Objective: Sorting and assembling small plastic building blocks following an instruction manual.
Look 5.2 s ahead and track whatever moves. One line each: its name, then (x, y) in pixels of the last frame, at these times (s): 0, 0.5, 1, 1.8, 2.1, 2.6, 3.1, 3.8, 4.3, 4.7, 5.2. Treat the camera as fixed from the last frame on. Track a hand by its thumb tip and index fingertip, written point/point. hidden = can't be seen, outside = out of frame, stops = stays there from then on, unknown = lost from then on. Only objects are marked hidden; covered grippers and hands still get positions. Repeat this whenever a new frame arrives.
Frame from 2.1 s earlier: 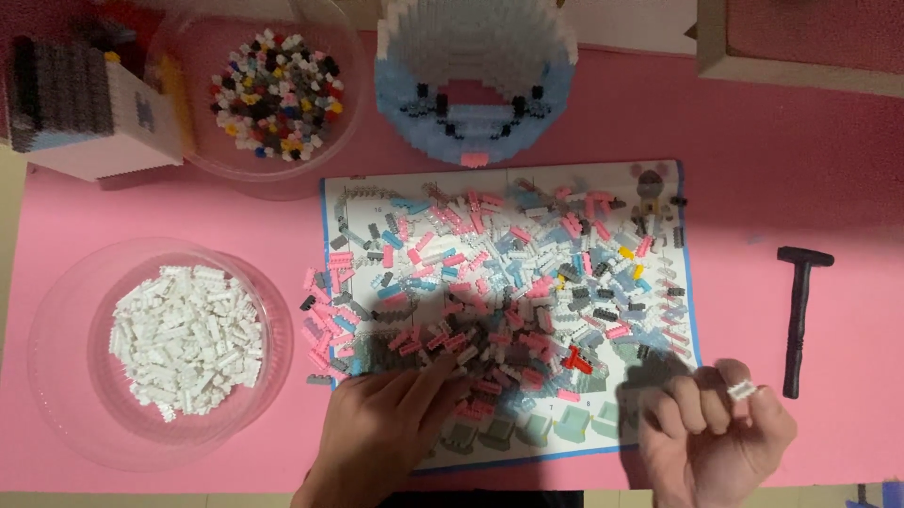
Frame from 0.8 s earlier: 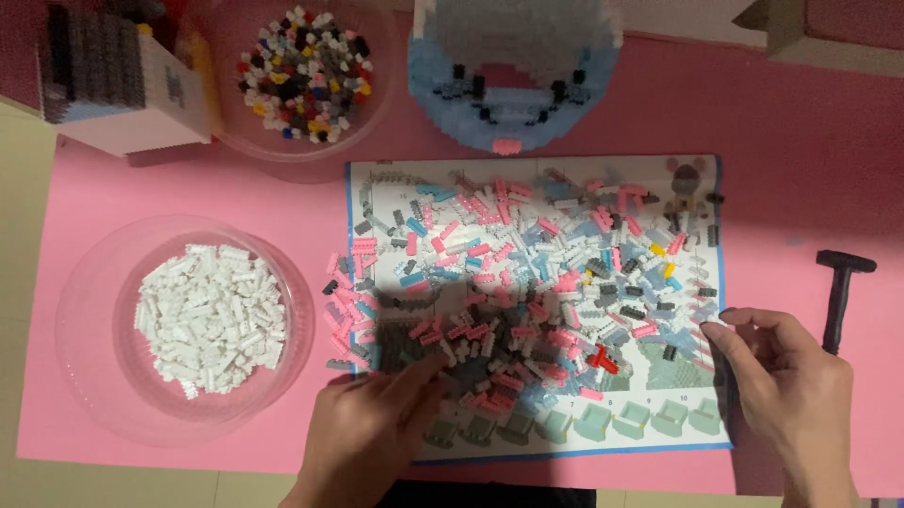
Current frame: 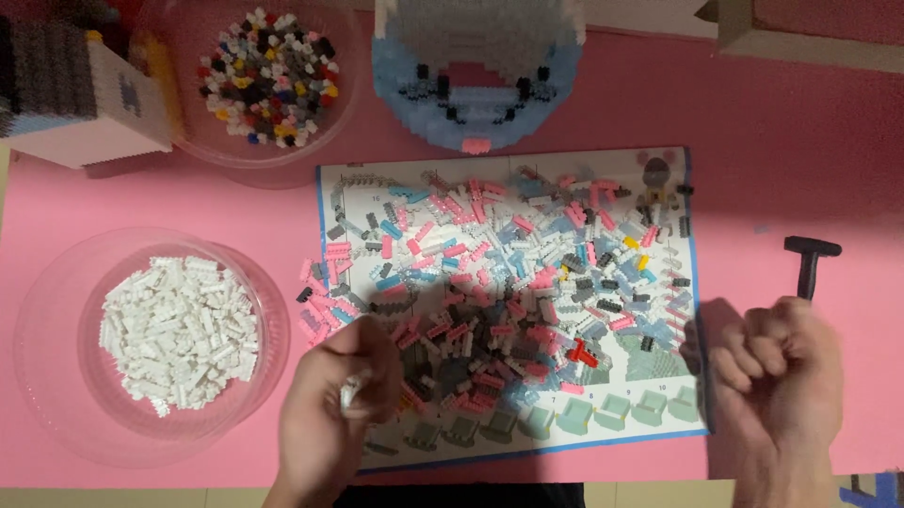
handful of white blocks: (350, 391) (330, 395) hidden hidden hidden (378, 405) hidden hidden hidden (391, 366) hidden
handful of white blocks: hidden hidden (660, 303) (672, 318) (633, 333) hidden hidden (657, 346) hidden hidden hidden
left hand: (370, 375)/(378, 375) (320, 353)/(327, 378) (427, 406)/(418, 381) (440, 389)/(421, 376) (444, 378)/(435, 370) (376, 337)/(375, 384) (364, 323)/(405, 324) (423, 365)/(437, 323) (428, 363)/(426, 338) (388, 366)/(405, 356) (382, 275)/(434, 293)
right hand: (776, 319)/(778, 340) (679, 337)/(662, 304) (673, 330)/(673, 303) (746, 266)/(706, 296) (573, 321)/(576, 306) (547, 322)/(561, 297) (547, 297)/(562, 279) (668, 340)/(652, 344) (487, 369)/(492, 333) (556, 330)/(547, 332) (590, 238)/(569, 248)

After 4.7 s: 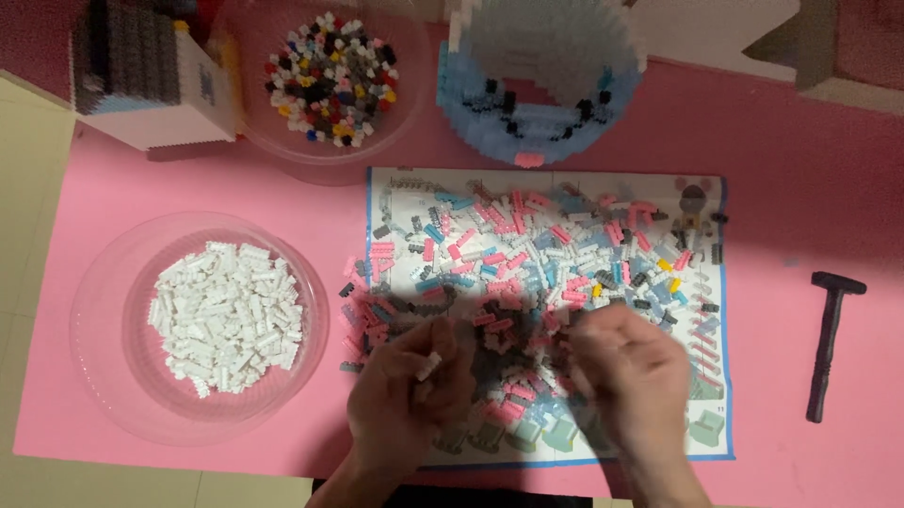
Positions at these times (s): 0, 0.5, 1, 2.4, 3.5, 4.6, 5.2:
handful of white blocks: hidden hidden hidden hidden hidden (570, 333) (544, 319)
left hand: (425, 368)/(442, 358) (431, 278)/(478, 299) (555, 265)/(559, 245) (240, 346)/(230, 330) (457, 323)/(476, 283) (581, 275)/(599, 290) (564, 259)/(585, 239)
right hand: (592, 343)/(583, 344) (630, 256)/(606, 265) (588, 268)/(580, 249) (551, 269)/(565, 241) (612, 251)/(606, 239) (633, 348)/(657, 294) (735, 255)/(740, 230)

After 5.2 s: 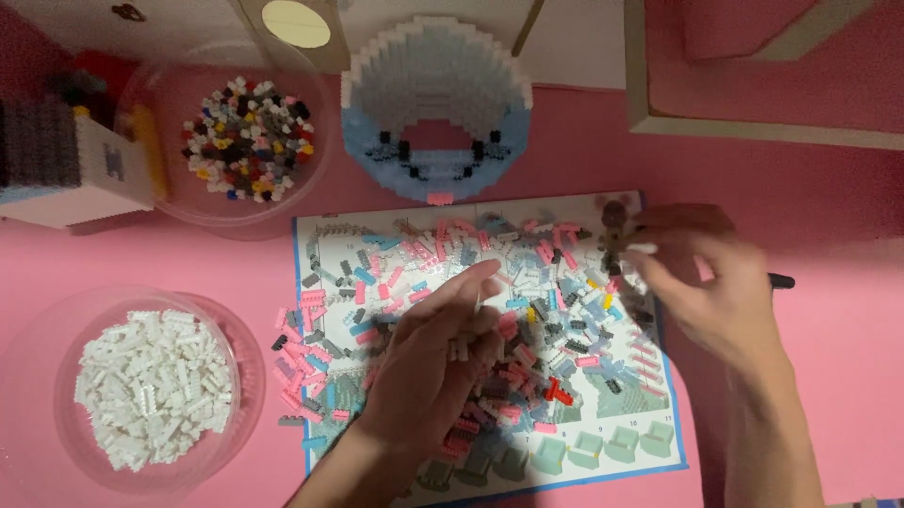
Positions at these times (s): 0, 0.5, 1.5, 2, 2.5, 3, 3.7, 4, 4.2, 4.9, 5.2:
handful of white blocks: (460, 347) hidden hidden (459, 359) hidden hidden (390, 430) (483, 419) (442, 433) (71, 422) hidden
left hand: (468, 289)/(496, 264) (514, 266)/(544, 240) (537, 276)/(558, 275) (523, 347)/(525, 338) (410, 326)/(419, 319) (392, 288)/(374, 341) (390, 348)/(411, 377) (488, 367)/(506, 379) (453, 356)/(446, 396) outside/(28, 418) (9, 400)/(99, 400)
right hand: (637, 263)/(640, 239) (748, 275)/(747, 266) (701, 266)/(714, 274) (645, 287)/(663, 293) (712, 289)/(701, 295) (748, 291)/(752, 303) (803, 251)/(803, 265) (525, 424)/(539, 392) (598, 303)/(601, 302) (584, 280)/(595, 276) (579, 317)/(594, 299)

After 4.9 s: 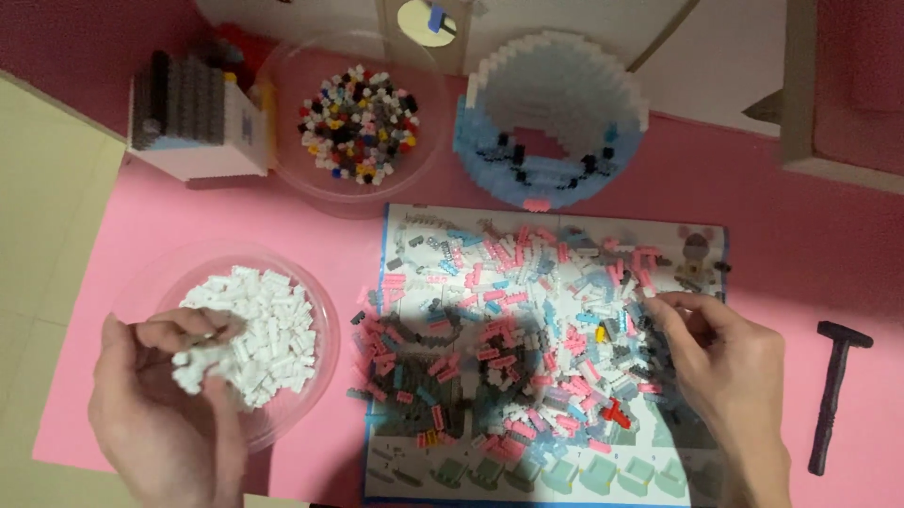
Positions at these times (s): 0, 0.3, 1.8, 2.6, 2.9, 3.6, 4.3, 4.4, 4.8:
small white block: hidden hidden (534, 347) (535, 370) (561, 341) hidden hidden hidden hidden
left hand: (106, 329)/(169, 354) (154, 335)/(218, 349) (521, 355)/(528, 343) (506, 324)/(520, 309) (473, 320)/(504, 308) (475, 313)/(493, 313) (515, 297)/(512, 292) (513, 286)/(510, 287) (479, 284)/(481, 295)
right hand: (659, 308)/(668, 306) (656, 343)/(674, 328) (541, 367)/(534, 352) (557, 362)/(534, 371) (594, 335)/(557, 363) (252, 448)/(323, 415) (560, 289)/(569, 280) (581, 295)/(589, 286) (672, 271)/(651, 272)

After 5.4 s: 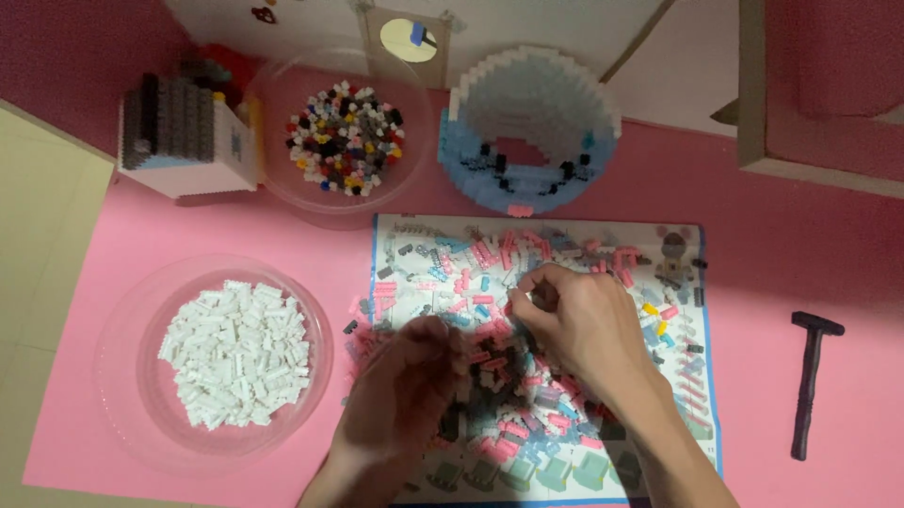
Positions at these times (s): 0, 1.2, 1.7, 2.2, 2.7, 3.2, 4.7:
left hand: (425, 349)/(440, 332) (414, 301)/(426, 351) (396, 314)/(429, 298) (451, 262)/(444, 250) (441, 295)/(451, 313) (434, 273)/(447, 261) (438, 290)/(457, 279)
right hand: (518, 302)/(531, 302) (507, 271)/(516, 248) (482, 257)/(483, 232) (502, 272)/(509, 254) (491, 257)/(499, 248) (494, 271)/(499, 259) (596, 232)/(600, 238)

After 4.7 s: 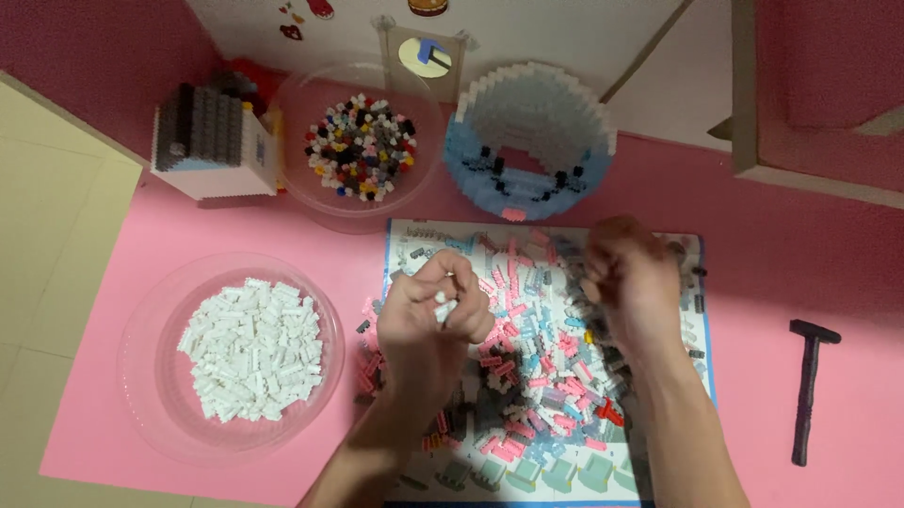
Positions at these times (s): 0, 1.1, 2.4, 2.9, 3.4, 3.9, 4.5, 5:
handful of white blocks: (445, 306) hidden hidden hidden (483, 318) hidden hidden hidden
left hand: (450, 291)/(468, 282) (528, 285)/(509, 278) (510, 289)/(496, 284) (509, 294)/(505, 299) (485, 303)/(491, 320) (508, 251)/(537, 266) (552, 287)/(528, 303) (560, 278)/(535, 284)
right hand: (601, 242)/(605, 248) (563, 281)/(565, 274) (639, 236)/(645, 271) (555, 283)/(612, 316) (575, 280)/(588, 277) (660, 232)/(640, 267) (591, 271)/(595, 269) (729, 231)/(706, 260)

